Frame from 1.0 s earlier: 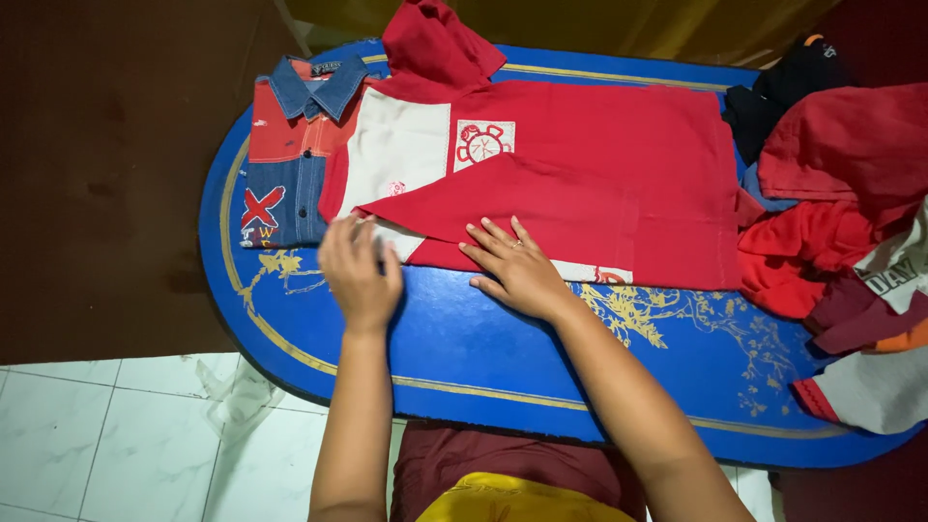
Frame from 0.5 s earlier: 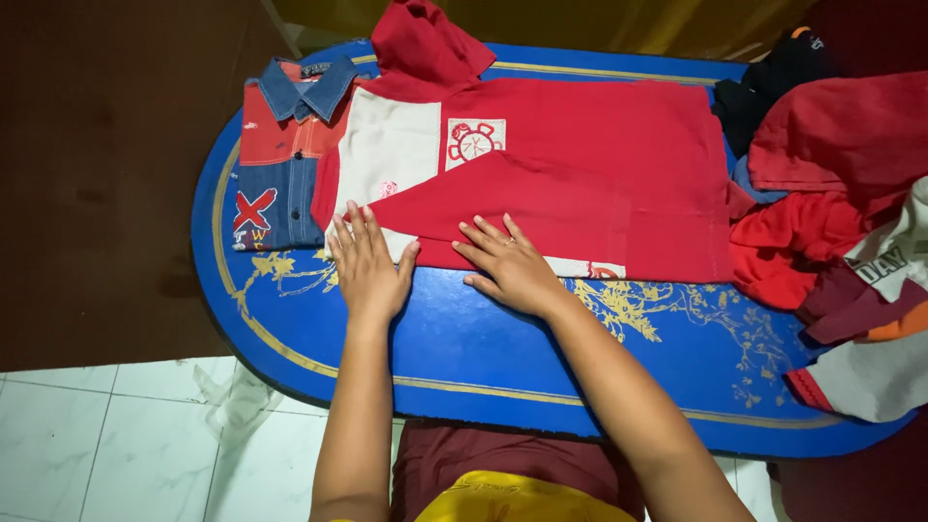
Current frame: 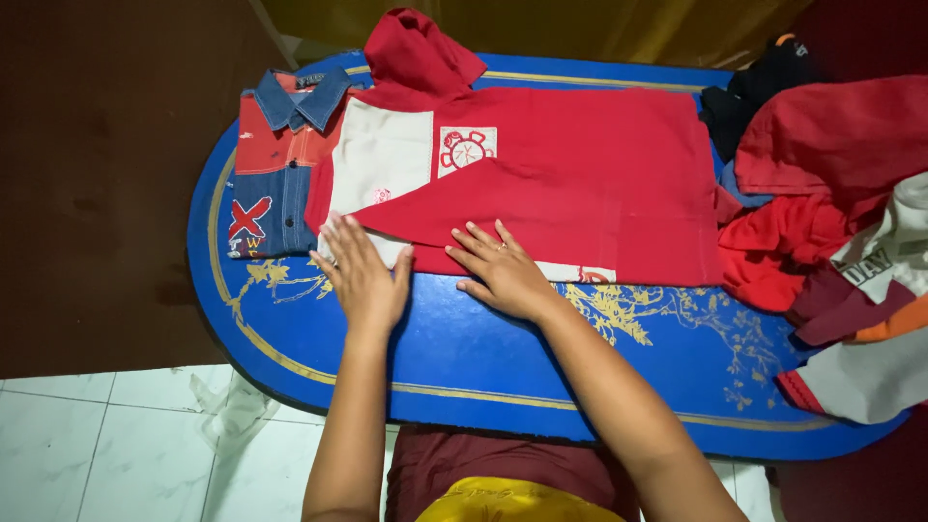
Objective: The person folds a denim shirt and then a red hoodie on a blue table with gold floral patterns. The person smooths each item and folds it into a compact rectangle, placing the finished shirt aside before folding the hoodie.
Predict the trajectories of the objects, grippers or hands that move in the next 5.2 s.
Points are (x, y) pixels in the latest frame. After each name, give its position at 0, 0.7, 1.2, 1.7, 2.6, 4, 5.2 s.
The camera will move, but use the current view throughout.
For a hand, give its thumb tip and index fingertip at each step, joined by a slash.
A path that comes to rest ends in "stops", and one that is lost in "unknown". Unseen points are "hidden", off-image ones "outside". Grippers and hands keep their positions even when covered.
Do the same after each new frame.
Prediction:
red and white hoodie: (515, 184) (509, 181) (511, 177) (515, 177) (514, 192) (513, 232) (515, 232)
left hand: (411, 248)/(350, 216) (501, 210)/(498, 178) (506, 200)/(490, 166) (493, 194)/(474, 162) (462, 219)/(441, 189) (506, 222)/(479, 188) (501, 203)/(479, 163)
right hand: (460, 286)/(449, 251) (508, 231)/(509, 202) (514, 226)/(527, 192) (559, 197)/(584, 164) (577, 223)/(592, 193) (578, 266)/(594, 233) (518, 218)/(527, 178)

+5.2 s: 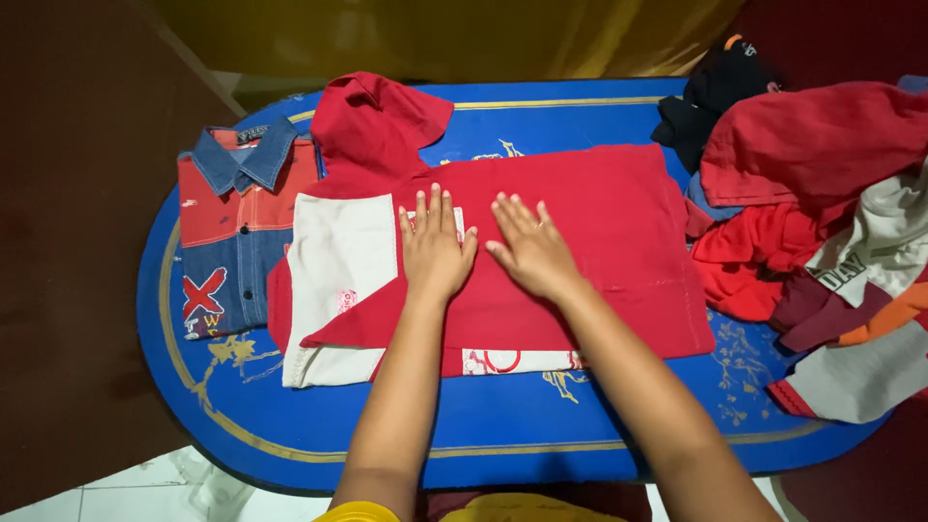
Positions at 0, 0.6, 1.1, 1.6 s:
right hand: (490, 245)/(494, 206) (544, 203)/(560, 170) (486, 256)/(491, 212) (564, 205)/(585, 169)

